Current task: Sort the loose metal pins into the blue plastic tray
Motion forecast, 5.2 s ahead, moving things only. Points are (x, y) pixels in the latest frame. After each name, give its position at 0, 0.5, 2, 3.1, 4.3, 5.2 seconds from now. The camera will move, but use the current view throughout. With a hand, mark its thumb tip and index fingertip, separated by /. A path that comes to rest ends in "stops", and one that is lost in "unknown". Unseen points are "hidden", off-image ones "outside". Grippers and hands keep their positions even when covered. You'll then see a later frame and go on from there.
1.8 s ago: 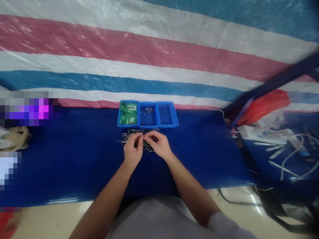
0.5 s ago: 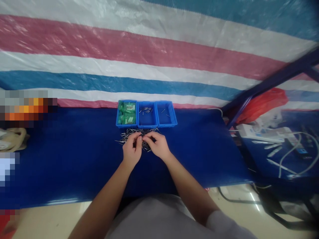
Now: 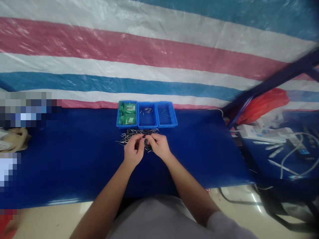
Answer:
right hand: (146, 135)/(148, 145) (144, 137)/(143, 139) (145, 137)/(144, 136) (143, 139)/(142, 139) (145, 136)/(147, 132) (144, 137)/(144, 135)

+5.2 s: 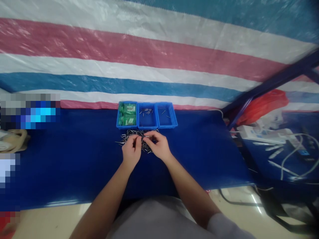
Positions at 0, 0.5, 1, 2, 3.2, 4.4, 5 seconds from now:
left hand: (140, 139)/(139, 138) (145, 146)/(145, 148) (139, 141)/(139, 142) (141, 140)/(141, 139) (139, 140)/(140, 147) (139, 140)/(139, 146) (143, 142)/(141, 138)
right hand: (144, 138)/(144, 136) (151, 141)/(135, 136) (147, 140)/(144, 136) (147, 136)/(146, 139) (143, 140)/(142, 137) (143, 141)/(140, 139) (144, 138)/(145, 138)

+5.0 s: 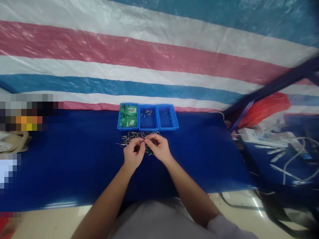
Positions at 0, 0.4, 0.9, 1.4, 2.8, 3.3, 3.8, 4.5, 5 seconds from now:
small metal pin: (144, 139) (144, 139) (144, 141) (144, 141) (141, 140) (142, 139) (142, 140) (151, 138) (145, 137)
right hand: (145, 140)/(146, 139) (146, 140)/(146, 140) (146, 139)/(145, 145) (146, 139)/(145, 139) (147, 143)/(140, 138) (147, 142)/(140, 141) (147, 142)/(142, 143) (151, 138)/(151, 135) (147, 139)/(150, 137)

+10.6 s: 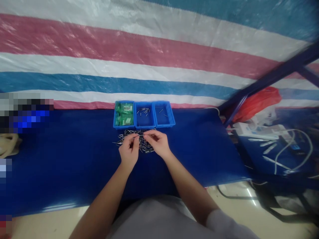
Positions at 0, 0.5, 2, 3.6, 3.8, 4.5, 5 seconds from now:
left hand: (138, 139)/(136, 135) (138, 139)/(137, 137) (141, 141)/(141, 137) stops
right hand: (144, 137)/(144, 134) (143, 138)/(142, 134) (144, 138)/(145, 136) (147, 133)/(146, 144) (147, 132)/(147, 143) (146, 134)/(147, 136) (147, 133)/(147, 132)

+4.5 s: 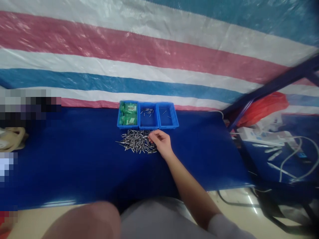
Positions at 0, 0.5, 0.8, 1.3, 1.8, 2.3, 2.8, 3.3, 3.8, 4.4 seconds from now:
small metal pin: (149, 136) (150, 134) (152, 123) (141, 120) stops
right hand: (149, 134)/(150, 136) (150, 133)/(150, 132) (152, 131)/(153, 123) (147, 138)/(143, 137) (147, 141)/(141, 140) (146, 140)/(142, 140) (148, 138)/(143, 139) (148, 137)/(144, 136) stops

